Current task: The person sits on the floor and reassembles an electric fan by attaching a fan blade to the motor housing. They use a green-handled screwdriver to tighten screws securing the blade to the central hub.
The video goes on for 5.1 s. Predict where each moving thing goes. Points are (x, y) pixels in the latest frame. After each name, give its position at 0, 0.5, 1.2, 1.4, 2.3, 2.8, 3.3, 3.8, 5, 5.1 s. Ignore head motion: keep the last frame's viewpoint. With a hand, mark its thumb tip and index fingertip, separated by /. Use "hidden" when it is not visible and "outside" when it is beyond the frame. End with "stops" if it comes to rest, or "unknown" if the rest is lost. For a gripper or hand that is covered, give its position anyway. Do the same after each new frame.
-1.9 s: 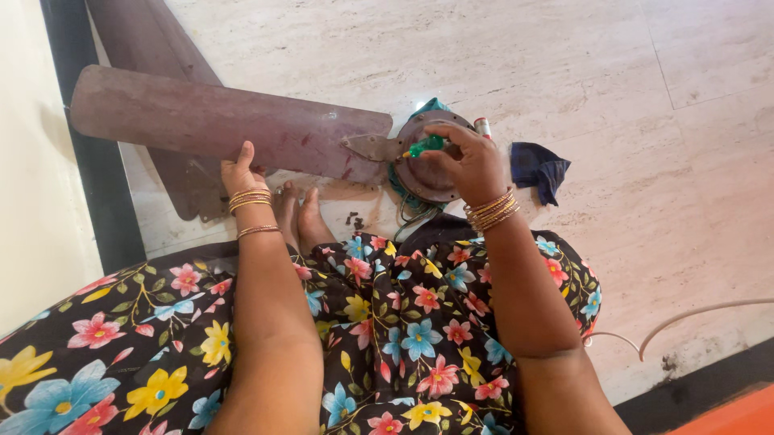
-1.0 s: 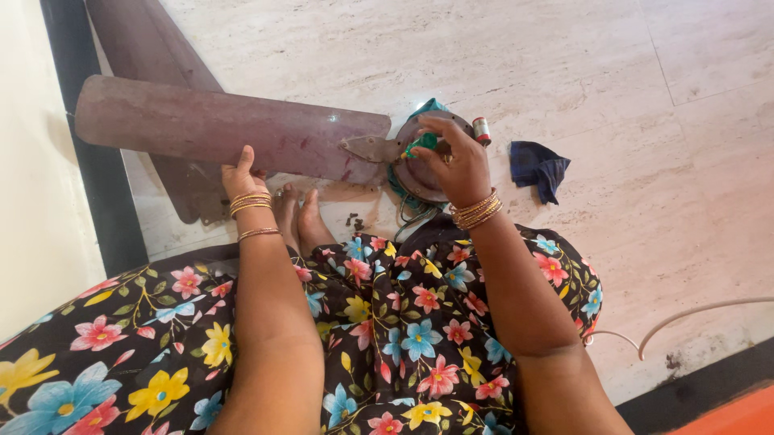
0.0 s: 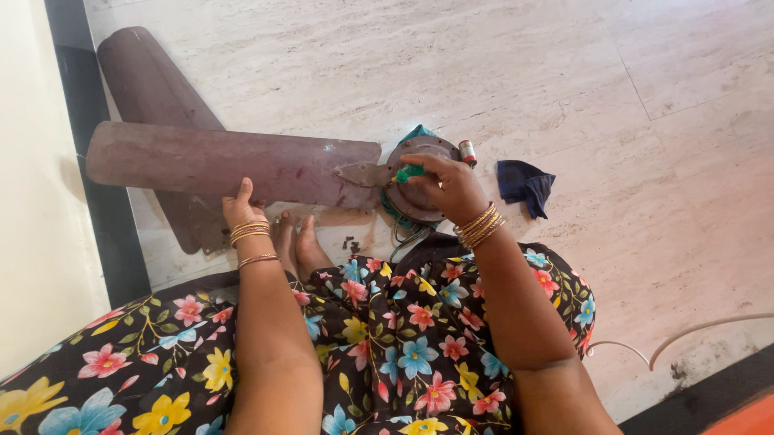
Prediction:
brown fan blade: (237, 164) (237, 165) (238, 166) (238, 166) (238, 166) (238, 167) (243, 169) (251, 173) (264, 184) (264, 184)
left hand: (249, 179)/(235, 176) (249, 178)/(237, 177) (248, 180)/(236, 178) (249, 180)/(237, 179) (249, 179)/(236, 176) (249, 179)/(237, 177) (249, 180)/(238, 179) (251, 186)/(242, 185) (401, 172)/(398, 144) (401, 173)/(396, 144)
right hand: (410, 182)/(406, 158) (410, 182)/(398, 155) (407, 186)/(400, 158) (420, 186)/(405, 157) (415, 181)/(407, 154) (405, 171)/(407, 152) (401, 175)/(413, 157) (412, 181)/(401, 155) (402, 176)/(393, 146) (406, 174)/(393, 146)

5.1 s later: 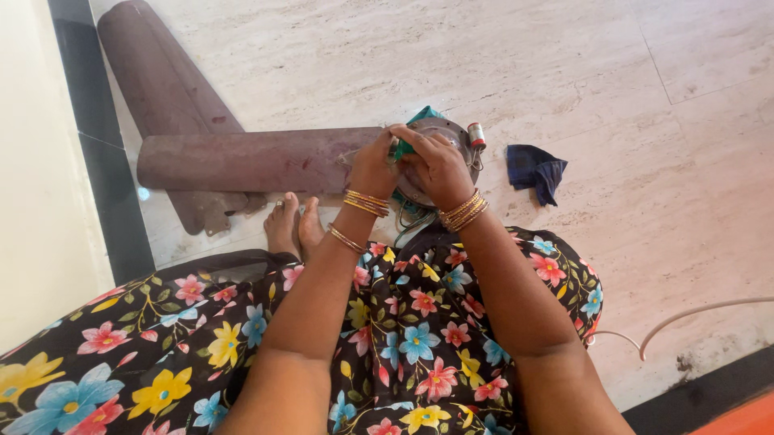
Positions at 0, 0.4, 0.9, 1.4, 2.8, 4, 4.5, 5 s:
left hand: (405, 157)/(401, 126) (404, 154)/(404, 135) (400, 159)/(405, 143) (401, 163)/(406, 145) (402, 170)/(405, 160) (403, 169)/(405, 148) (397, 171)/(402, 154) (399, 170)/(395, 158)
right hand: (410, 157)/(398, 128) (399, 153)/(409, 126) (398, 158)/(402, 130) (398, 161)/(399, 131) (397, 169)/(392, 144) (398, 158)/(392, 143) (391, 164)/(390, 146) (396, 169)/(393, 147)

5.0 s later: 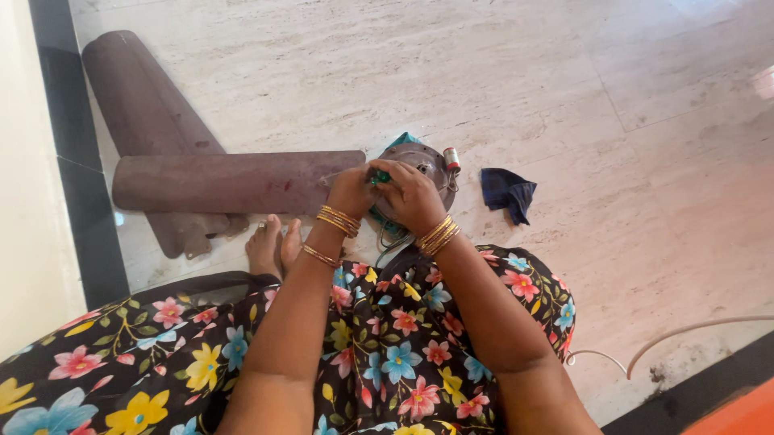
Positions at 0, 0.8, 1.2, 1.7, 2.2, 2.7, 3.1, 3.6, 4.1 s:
green-handled screwdriver: (379, 178) (380, 181) (376, 181) (373, 181) (376, 182) (380, 177) (393, 170) (469, 165) (397, 197)
left hand: (382, 186)/(378, 174) (380, 189)/(381, 178) (378, 189)/(377, 174) (373, 190)/(380, 175) (372, 190)/(384, 176) (376, 187)/(388, 170) (382, 188)/(383, 169) (347, 234)/(338, 224) (381, 327)/(387, 322)
right hand: (379, 185)/(376, 163) (378, 185)/(375, 165) (378, 187)/(372, 160) (368, 188)/(371, 167) (370, 187)/(373, 168) (378, 185)/(380, 163) (391, 172)/(403, 154) (493, 128)/(479, 114) (378, 204)/(382, 194)

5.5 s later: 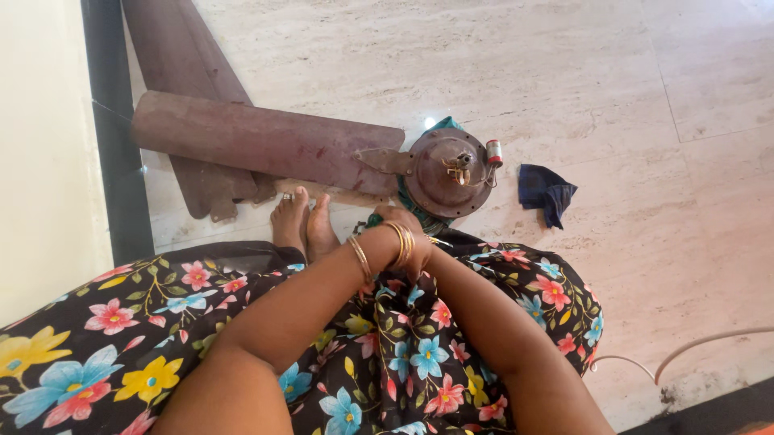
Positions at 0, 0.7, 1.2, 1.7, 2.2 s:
green-handled screwdriver: (375, 221) (413, 136) (410, 137) (409, 138) (421, 125)
left hand: (405, 257)/(397, 246) (374, 141)/(371, 144) (374, 142)/(373, 145) (377, 149)/(377, 152) (375, 143)/(376, 146)
right hand: (372, 228)/(377, 217) (410, 143)/(417, 132) (408, 142)/(415, 136) (407, 144)/(415, 138) (410, 130)/(417, 114)

